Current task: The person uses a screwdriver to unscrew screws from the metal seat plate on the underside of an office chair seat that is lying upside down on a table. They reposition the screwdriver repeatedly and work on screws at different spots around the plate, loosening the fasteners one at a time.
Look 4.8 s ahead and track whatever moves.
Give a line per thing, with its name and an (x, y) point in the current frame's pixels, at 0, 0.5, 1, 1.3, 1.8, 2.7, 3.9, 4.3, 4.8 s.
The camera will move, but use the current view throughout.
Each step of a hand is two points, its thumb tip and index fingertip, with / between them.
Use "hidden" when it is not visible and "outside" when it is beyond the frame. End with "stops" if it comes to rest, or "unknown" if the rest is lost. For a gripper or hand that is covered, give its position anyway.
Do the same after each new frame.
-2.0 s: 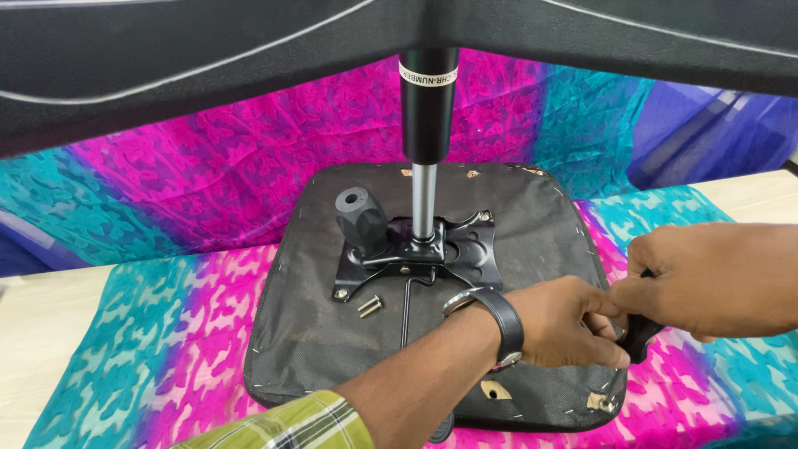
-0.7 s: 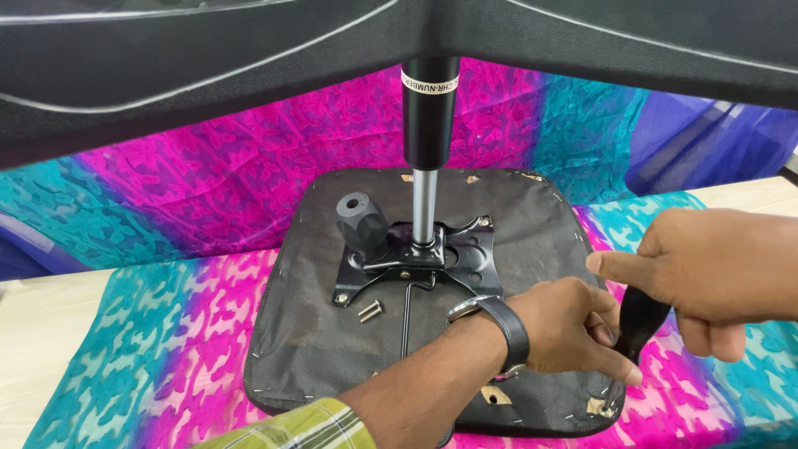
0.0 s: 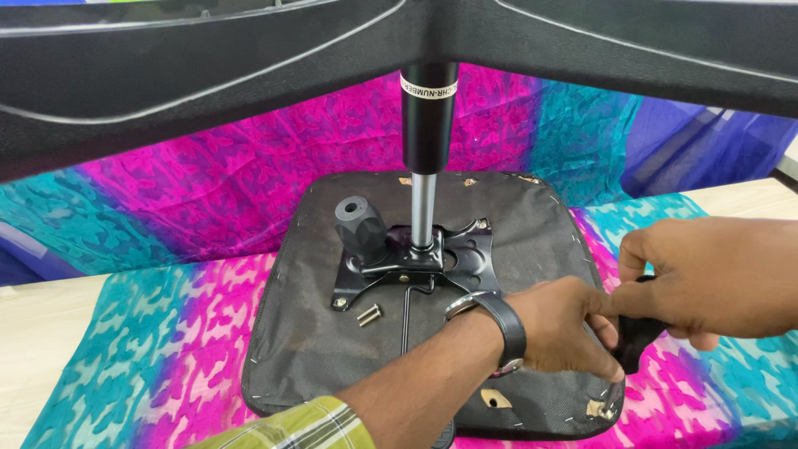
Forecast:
right hand: (604, 302)/(647, 294) (627, 292)/(655, 319) (618, 286)/(658, 297) (621, 282)/(672, 293) (593, 266)/(679, 304) (602, 296)/(652, 293) (623, 304)/(639, 300) (634, 282)/(650, 304) (618, 273)/(684, 318)

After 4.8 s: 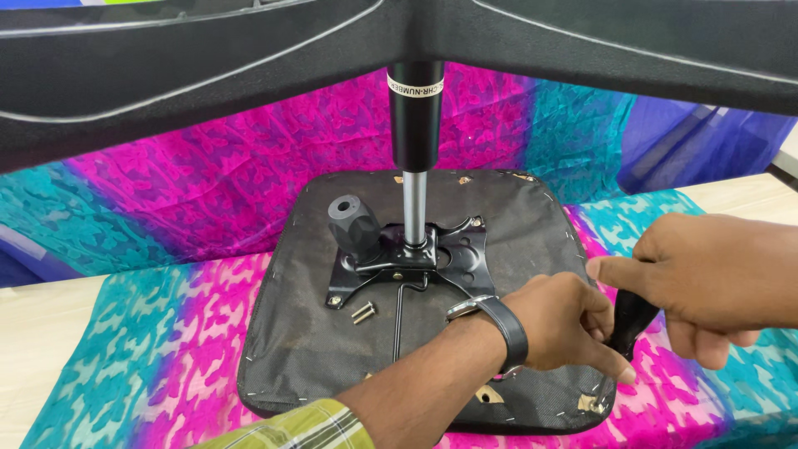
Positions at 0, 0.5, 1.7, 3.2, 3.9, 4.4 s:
black-handled screwdriver: (625, 333) (616, 330) (613, 342) (623, 354) (630, 354) (628, 339)
left hand: (621, 381)/(586, 351) (617, 369)/(596, 340) (615, 376)/(576, 363) (632, 383)/(612, 358) (615, 366)/(624, 341) (646, 391)/(589, 359)
right hand: (610, 268)/(676, 311) (591, 255)/(656, 302) (602, 308)/(616, 317) (595, 324)/(620, 308) (622, 330)/(626, 304) (588, 271)/(679, 327)

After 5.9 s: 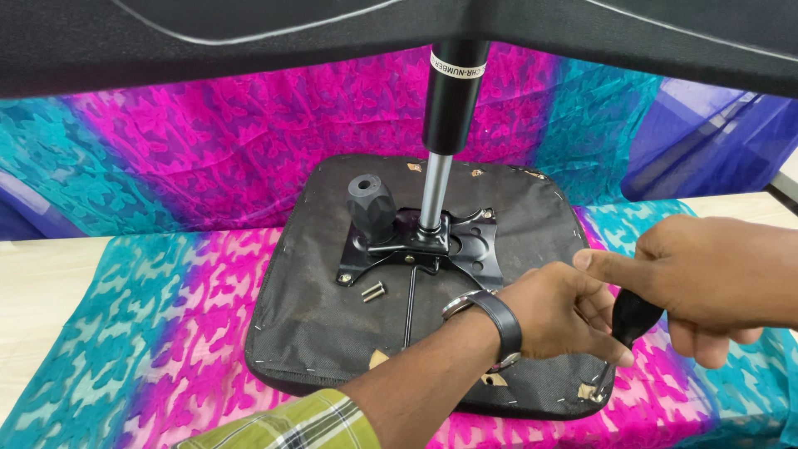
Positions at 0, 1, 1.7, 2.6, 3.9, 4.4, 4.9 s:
left hand: (620, 365)/(603, 338) (610, 359)/(601, 334) (610, 363)/(607, 329) (605, 358)/(618, 324) (599, 365)/(588, 340) (601, 366)/(590, 339) (618, 367)/(581, 346)
right hand: (594, 259)/(670, 304) (605, 304)/(620, 323) (615, 286)/(658, 291) (616, 303)/(624, 299) (605, 293)/(628, 289) (601, 299)/(614, 315) (590, 265)/(663, 319)

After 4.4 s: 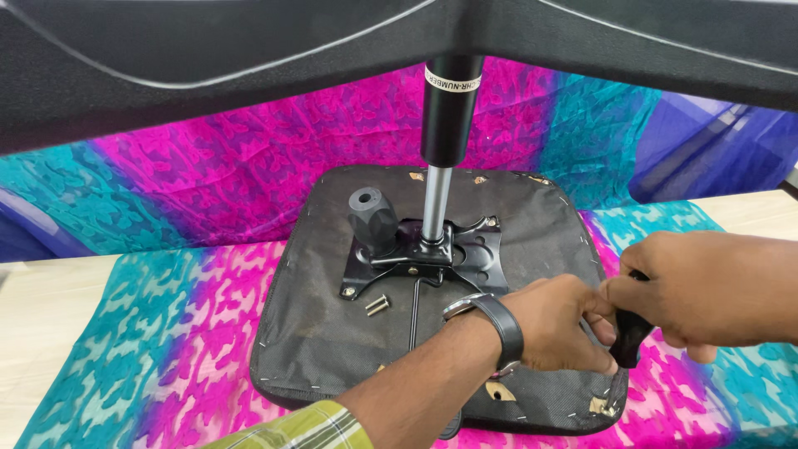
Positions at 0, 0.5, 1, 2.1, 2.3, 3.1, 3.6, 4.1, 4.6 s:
black-handled screwdriver: (627, 342) (626, 339) (630, 339) (640, 346) (641, 343) (655, 345) (650, 350) stops
left hand: (611, 374)/(599, 346) (629, 375)/(590, 353) (624, 377)/(600, 356) (627, 377)/(632, 346) (630, 377)/(611, 355) (649, 388)/(626, 349) (644, 379)/(646, 344) (637, 380)/(652, 355) (643, 393)/(640, 342)
right hand: (609, 305)/(624, 322) (597, 270)/(675, 326) (603, 291)/(651, 302) (635, 309)/(653, 306) (632, 293)/(690, 308) (653, 284)/(688, 309) (620, 315)/(672, 303) (633, 316)/(669, 312) (639, 313)/(679, 321)

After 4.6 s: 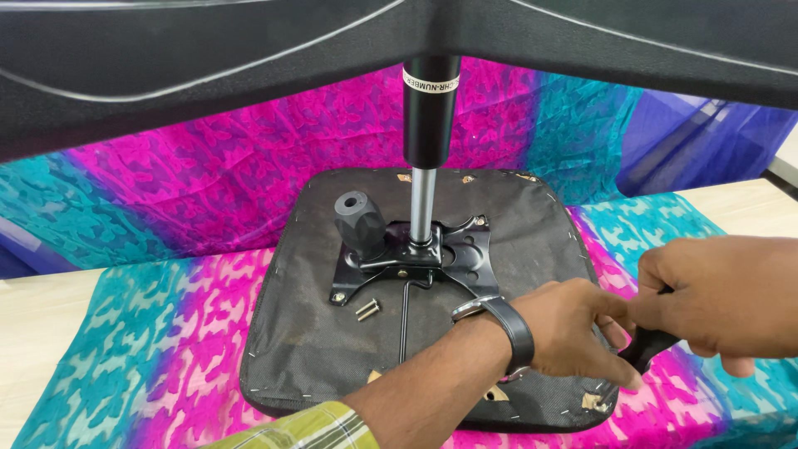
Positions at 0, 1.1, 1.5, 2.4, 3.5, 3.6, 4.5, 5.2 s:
black-handled screwdriver: (642, 350) (637, 347) (641, 349) (644, 338) (641, 334) (640, 338) (641, 339) (632, 348)
left hand: (635, 389)/(631, 338) (623, 372)/(633, 334) (629, 384)/(618, 349) (639, 385)/(627, 342) (637, 380)/(594, 349) (637, 383)/(624, 341) (631, 386)/(617, 352) (622, 383)/(627, 344)
right hand: (628, 310)/(668, 315) (624, 311)/(642, 324) (633, 306)/(660, 329) (636, 285)/(666, 314) (638, 279)/(681, 305) (642, 295)/(671, 318) (626, 284)/(679, 322) (624, 319)/(648, 319)

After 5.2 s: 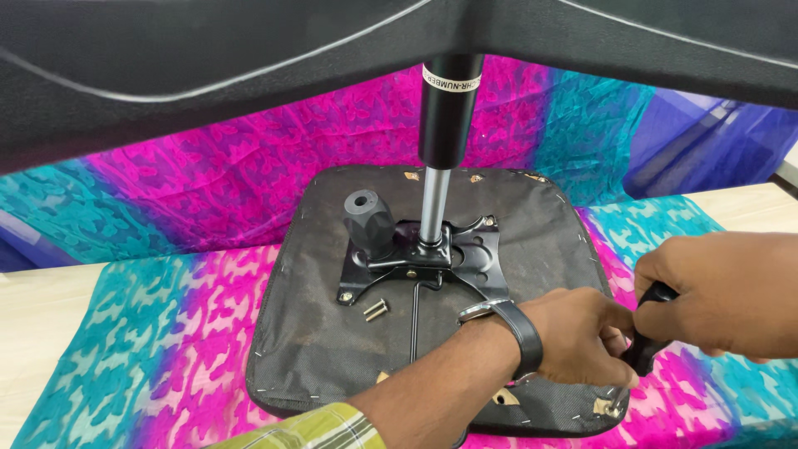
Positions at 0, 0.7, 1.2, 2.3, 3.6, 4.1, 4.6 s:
black-handled screwdriver: (641, 350) (630, 353) (638, 349) (644, 346) (630, 312) stops
left hand: (632, 386)/(635, 346) (609, 383)/(599, 367) (622, 384)/(622, 343) (631, 391)/(619, 349) (604, 413)/(622, 400) (611, 417)/(613, 415) (619, 425)/(623, 418)
right hand: (633, 321)/(657, 321) (617, 322)/(644, 300) (637, 329)/(649, 308) (646, 305)/(670, 311) (627, 283)/(653, 288) (660, 318)/(632, 299) (629, 285)/(668, 298)

